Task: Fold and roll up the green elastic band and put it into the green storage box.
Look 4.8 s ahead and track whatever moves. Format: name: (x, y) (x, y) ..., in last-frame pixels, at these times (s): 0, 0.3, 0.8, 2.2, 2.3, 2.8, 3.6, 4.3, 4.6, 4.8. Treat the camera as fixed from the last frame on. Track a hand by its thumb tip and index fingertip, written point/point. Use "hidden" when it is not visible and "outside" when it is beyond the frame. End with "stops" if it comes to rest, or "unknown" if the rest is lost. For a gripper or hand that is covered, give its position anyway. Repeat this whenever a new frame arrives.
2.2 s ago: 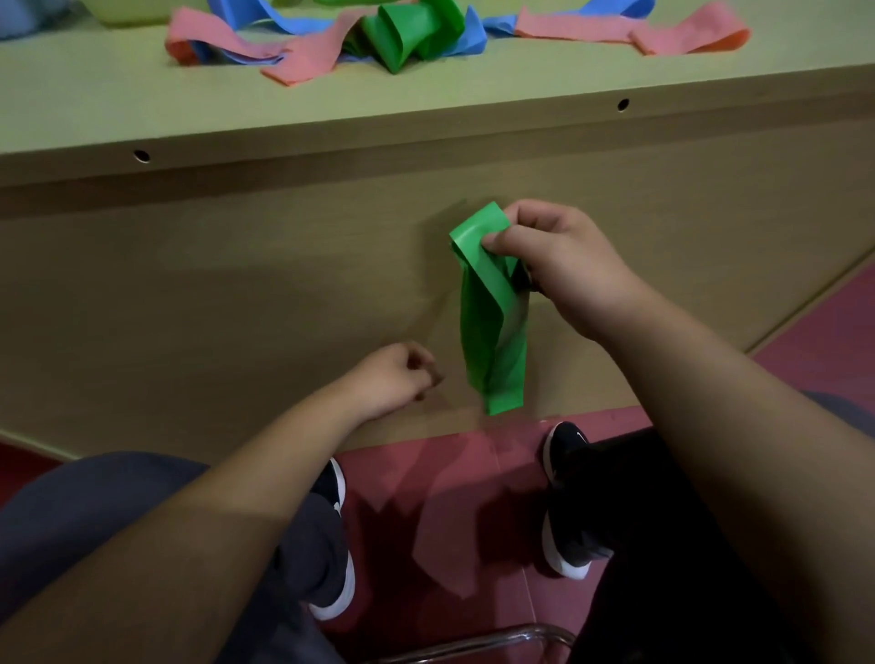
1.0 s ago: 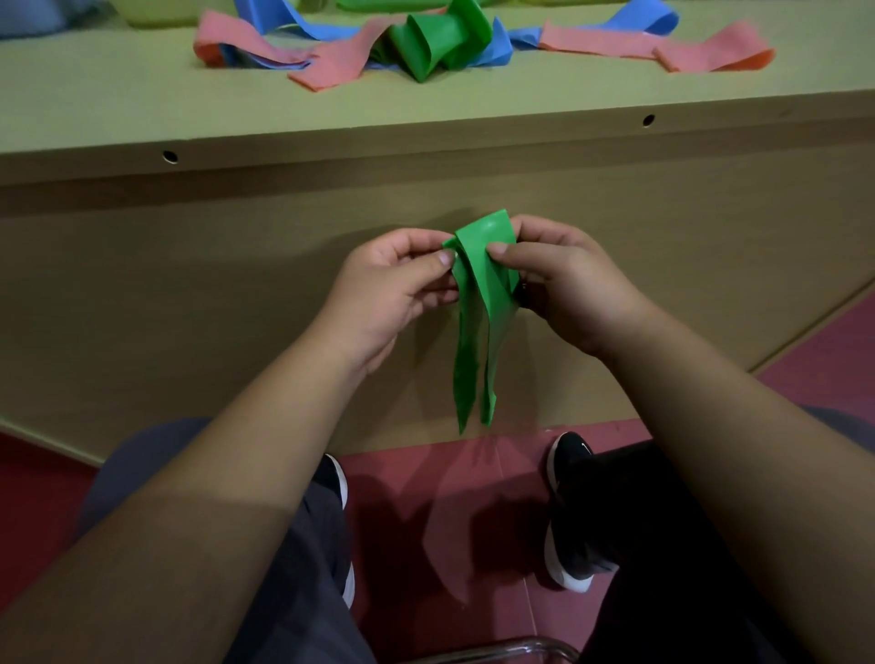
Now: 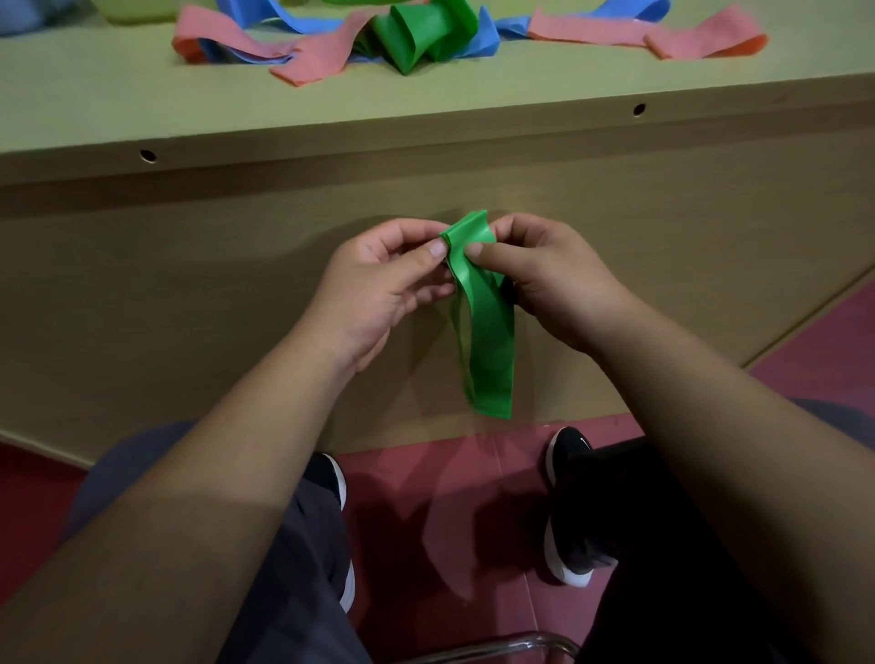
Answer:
green elastic band: (485, 298) (480, 296) (466, 316) (477, 285) (477, 287) (469, 293) (458, 300) (457, 305) (462, 313) (463, 318)
left hand: (440, 253)/(447, 240) (442, 246)/(449, 235) (443, 265)/(447, 243) (456, 279)/(458, 265) (458, 276)/(461, 262) (442, 249)/(442, 231) (440, 237)/(449, 234) stops
right hand: (470, 252)/(474, 252) (471, 250)/(480, 248) (468, 259)/(478, 241) (488, 228)/(490, 232) (489, 228)/(492, 232) (469, 247)/(474, 250) (464, 238)/(463, 230) (466, 236)/(467, 242) stops

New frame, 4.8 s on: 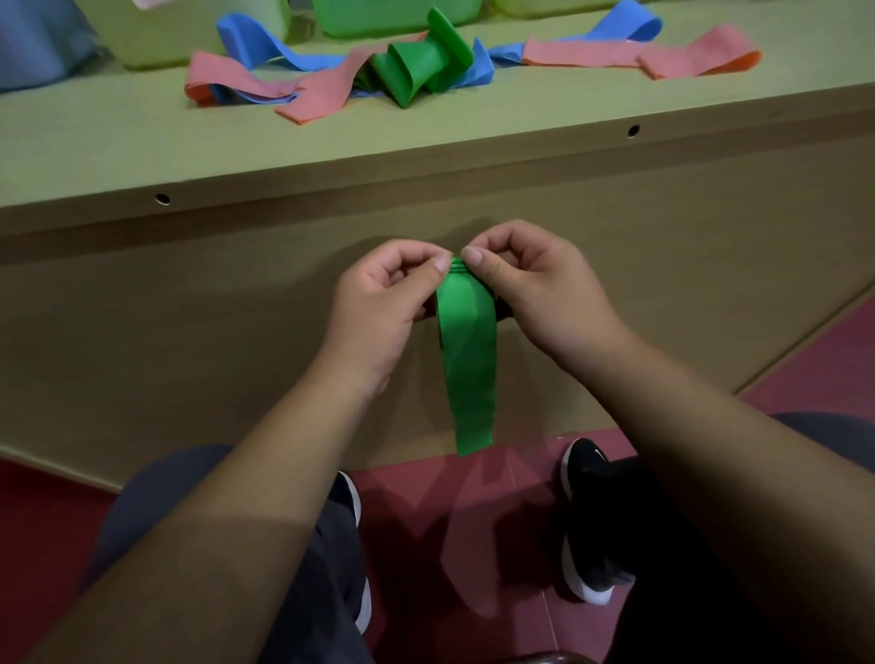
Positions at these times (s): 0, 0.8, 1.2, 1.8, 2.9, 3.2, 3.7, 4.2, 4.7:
green elastic band: (468, 340) (460, 340) (459, 328) (455, 333) (455, 338) (443, 337) (463, 322) (446, 336) (457, 324)
left hand: (443, 265)/(447, 262) (443, 290)/(449, 264) stops
right hand: (472, 258)/(473, 267) (468, 280)/(462, 265) (469, 286)/(466, 270) (466, 271)/(458, 268) (463, 296)/(459, 278) (456, 275)/(454, 265) (462, 281)/(460, 262) (457, 285)/(455, 267) (461, 278)/(457, 268)

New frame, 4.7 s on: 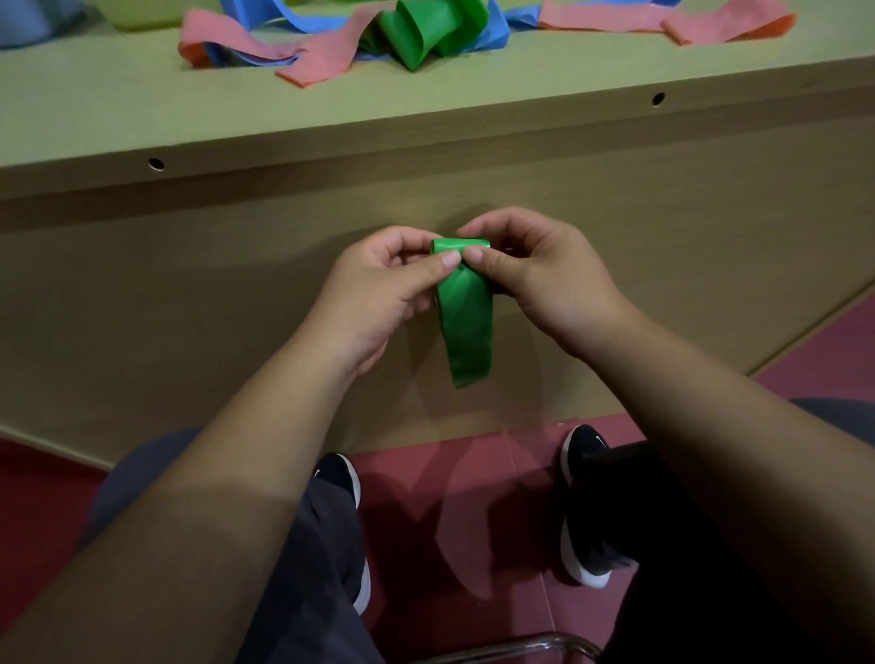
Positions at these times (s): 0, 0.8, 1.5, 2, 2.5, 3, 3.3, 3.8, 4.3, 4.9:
green elastic band: (465, 304) (467, 298) (454, 290) (466, 290) (450, 285) (451, 295) (448, 297) (441, 299) (461, 306) (459, 306)
left hand: (452, 264)/(447, 251) (448, 263)/(442, 240) (447, 254)/(433, 229) (442, 253)/(436, 222) (448, 262)/(439, 227) (448, 266)/(446, 227) (447, 262)/(448, 229) (445, 263)/(448, 236) (447, 252)/(455, 242) (434, 278)/(448, 241)
right hand: (470, 256)/(466, 245) (469, 257)/(467, 232) (476, 248)/(473, 232) (480, 244)/(480, 221) (476, 234)/(477, 229) (475, 235)/(475, 231) (472, 237)/(472, 233) (467, 247)/(476, 236) (470, 239)/(477, 235) (467, 252)/(471, 245)

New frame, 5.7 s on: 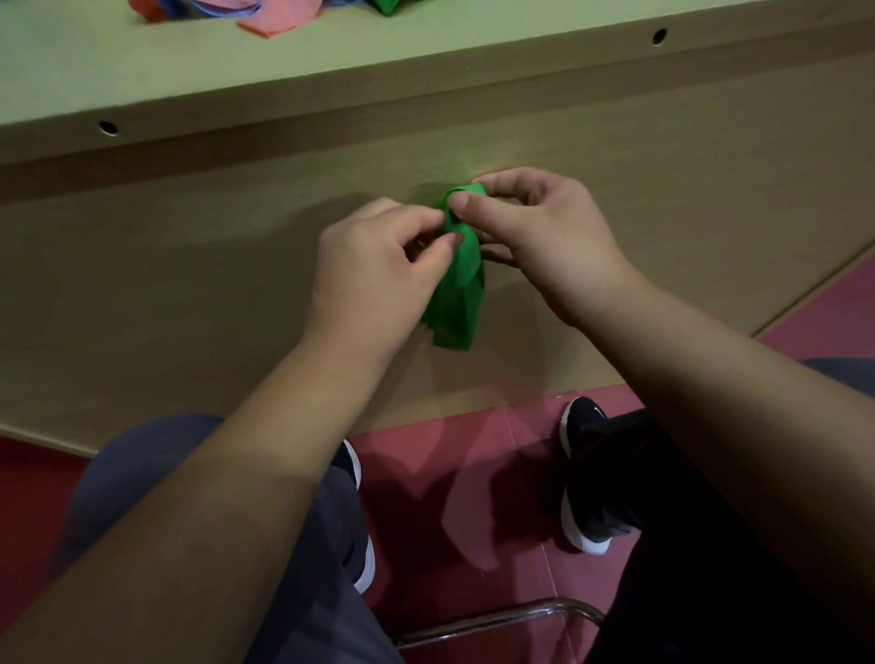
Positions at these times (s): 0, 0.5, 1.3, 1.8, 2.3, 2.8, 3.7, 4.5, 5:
green elastic band: (461, 268) (455, 264) (457, 292) (452, 312) (454, 309) (456, 301) (447, 279) (453, 257) (445, 240)
left hand: (449, 231)/(449, 222) (432, 242)/(428, 246) (438, 266)/(438, 265) (439, 278)/(435, 245) (440, 273)/(434, 239) (440, 273)/(448, 275) (448, 246)/(447, 249) (433, 219)/(439, 211) (420, 212)/(424, 201)
right hand: (455, 208)/(471, 200) (440, 222)/(477, 197) (442, 243)/(473, 257) (444, 254)/(469, 279) (449, 247)/(464, 268) (444, 246)/(466, 271) (471, 200)/(473, 231) (457, 208)/(463, 205) (476, 217)/(483, 199)

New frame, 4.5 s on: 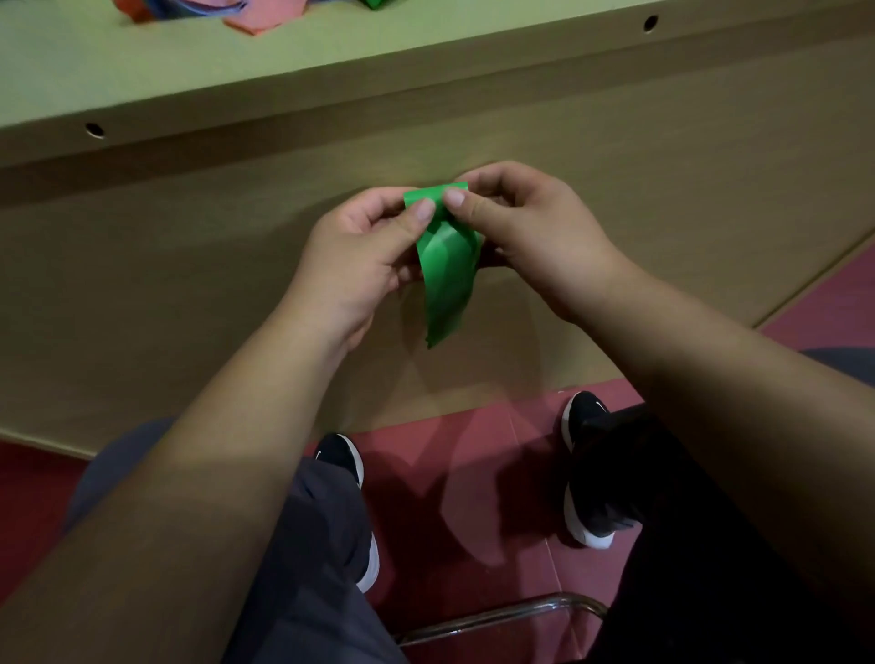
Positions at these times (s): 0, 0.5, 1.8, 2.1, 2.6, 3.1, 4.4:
green elastic band: (447, 253) (438, 236) (443, 251) (435, 263) (437, 267) (442, 272) (445, 301)
left hand: (425, 215)/(432, 207) (413, 208)/(416, 197) (429, 259)/(417, 197) (421, 260)/(410, 200) (413, 272)/(412, 209) (406, 280)/(406, 218) (412, 320)/(423, 275)
right hand: (449, 204)/(456, 201) (468, 212)/(475, 193) (480, 254)/(435, 212) (466, 267)/(433, 216) (446, 252)/(436, 238) (472, 246)/(464, 245) (436, 284)/(462, 301)

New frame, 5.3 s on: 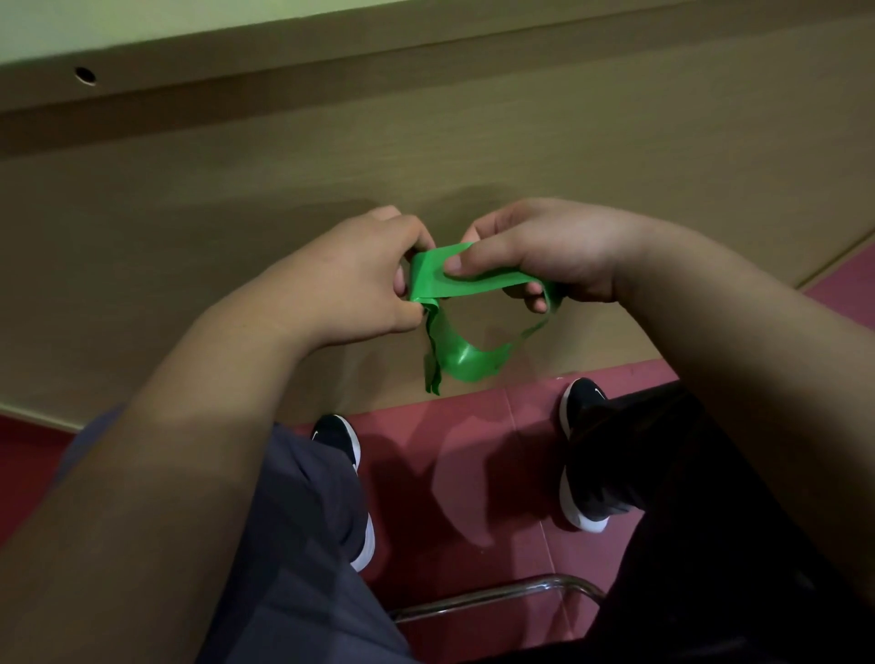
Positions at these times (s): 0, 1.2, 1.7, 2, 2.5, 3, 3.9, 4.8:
green elastic band: (454, 288) (458, 305) (432, 256) (444, 268) (449, 257) (459, 229) (470, 241) (465, 255)
left hand: (420, 309)/(432, 265) (416, 297)/(435, 244) (431, 263)/(432, 205) (439, 232)/(415, 191) (440, 204)/(423, 147) (404, 160)/(422, 134) (437, 177)/(431, 178) (433, 155)/(439, 178)
right hand: (450, 273)/(467, 277) (442, 298)/(456, 316) (453, 289)/(436, 218) (450, 258)/(437, 202) (460, 223)/(448, 203) (476, 190)/(455, 175) (473, 174)/(454, 166) (468, 162)/(470, 189)

